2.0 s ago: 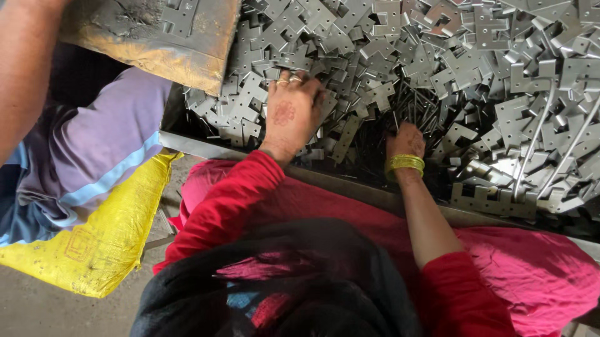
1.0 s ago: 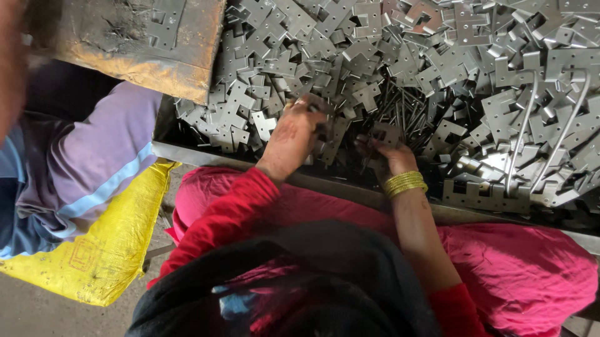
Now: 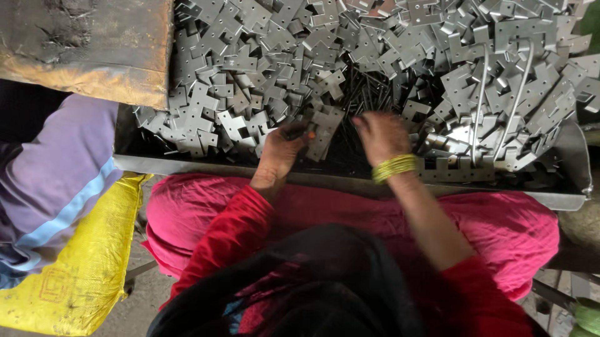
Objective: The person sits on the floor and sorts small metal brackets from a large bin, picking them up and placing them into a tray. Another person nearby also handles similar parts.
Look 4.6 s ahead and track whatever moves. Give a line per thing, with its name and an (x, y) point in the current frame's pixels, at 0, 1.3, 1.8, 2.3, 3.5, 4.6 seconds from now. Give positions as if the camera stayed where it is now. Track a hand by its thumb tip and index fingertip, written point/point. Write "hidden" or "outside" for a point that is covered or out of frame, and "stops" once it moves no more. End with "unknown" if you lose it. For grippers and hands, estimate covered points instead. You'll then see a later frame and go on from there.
steel hinge leaf: (319, 134) hidden (108, 31) hidden hidden hidden
steel hinge leaf: (326, 129) hidden (124, 32) hidden hidden hidden
steel hinge leaf: hidden hidden hidden (358, 137) (202, 48) hidden
left hand: (311, 136)/(308, 123) (158, 33)/(139, 21) (261, 101)/(260, 96) (300, 126)/(297, 125) (190, 62)/(191, 57) (346, 108)/(340, 105)
right hand: (358, 127)/(363, 129) (383, 154)/(379, 150) (340, 151)/(345, 145) (362, 116)/(358, 118) (401, 110)/(401, 105) (386, 94)/(377, 89)

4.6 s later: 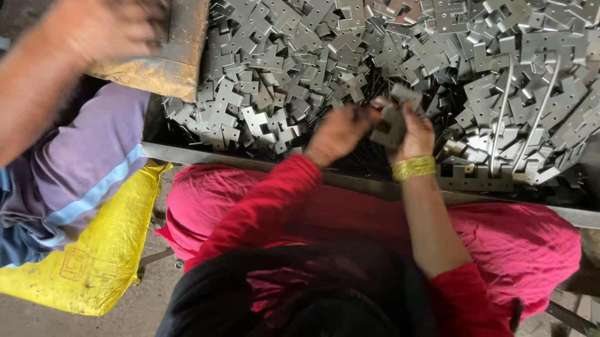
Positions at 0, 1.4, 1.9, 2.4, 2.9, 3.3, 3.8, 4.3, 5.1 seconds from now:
steel hinge leaf: (405, 101) (404, 113) (389, 127) (381, 117) (212, 43) (178, 33) (133, 19) stops
steel hinge leaf: (388, 127) hidden (362, 116) (369, 131) (222, 44) (190, 34) (147, 19) stops
steel hinge leaf: hidden hidden hidden hidden hidden (356, 111) (396, 126) (394, 130) (390, 138)
left hand: (369, 114)/(363, 110) (318, 136)/(316, 127) (340, 117)/(342, 106) (357, 138)/(354, 122) (219, 61)/(222, 54) (174, 26)/(131, 1) (367, 139)/(376, 119) (338, 136)/(336, 133) (389, 118)/(390, 108)
right hand: (413, 103)/(403, 96) (387, 117)/(391, 122) (384, 117)/(380, 116) (378, 118)/(366, 116) (437, 158)/(432, 148) (391, 117)/(390, 106) (398, 117)/(397, 111) (375, 131)/(377, 131) (425, 119)/(391, 115)

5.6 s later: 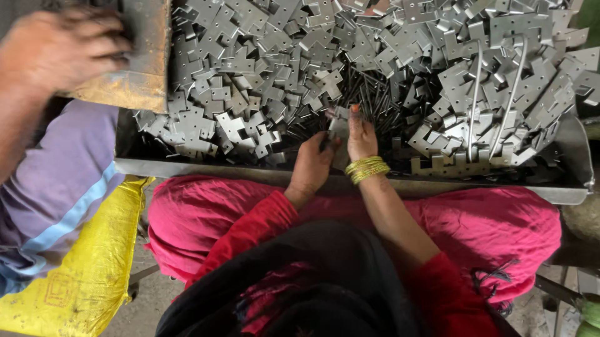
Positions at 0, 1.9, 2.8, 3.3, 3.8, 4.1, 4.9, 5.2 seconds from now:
steel hinge leaf: (339, 126) (99, 18) (99, 18) (99, 18) hidden hidden hidden hidden
steel hinge leaf: hidden hidden (310, 116) (337, 115) (350, 126) (345, 121) (174, 49) (111, 23)
steel hinge leaf: hidden hidden (353, 126) (362, 117) (356, 131) (341, 121) (162, 49) (97, 23)
left hand: (337, 144)/(335, 139) (302, 84)/(300, 77) (303, 103)/(304, 90) (328, 102)/(328, 92) (346, 116)/(338, 94) (337, 127)/(337, 116) (82, 22)/(56, 17) (206, 58)/(173, 35)
right hand: (361, 109)/(340, 115) (335, 145)/(336, 129) (354, 118)/(353, 114) (360, 120)/(361, 110) (372, 109)/(360, 111) (365, 116)/(371, 111) (370, 150)/(364, 138) (367, 141)/(365, 132)

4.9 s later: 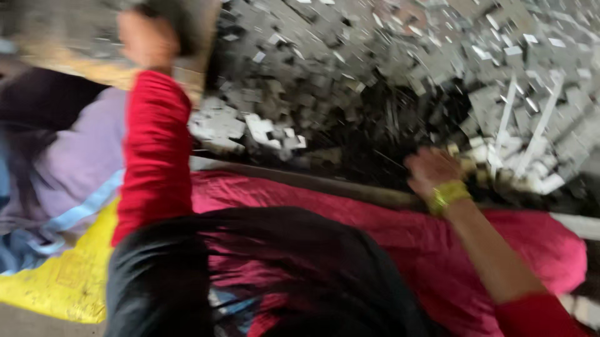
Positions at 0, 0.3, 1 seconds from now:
steel hinge leaf: (252, 56) (200, 24) (200, 24)
steel hinge leaf: (241, 55) (187, 22) (187, 22)
left hand: (165, 16)/(144, 9) (272, 65)/(248, 40) (320, 103)/(323, 102)
right hand: (415, 179)/(410, 166) (411, 169)/(411, 159) (383, 159)/(379, 153)

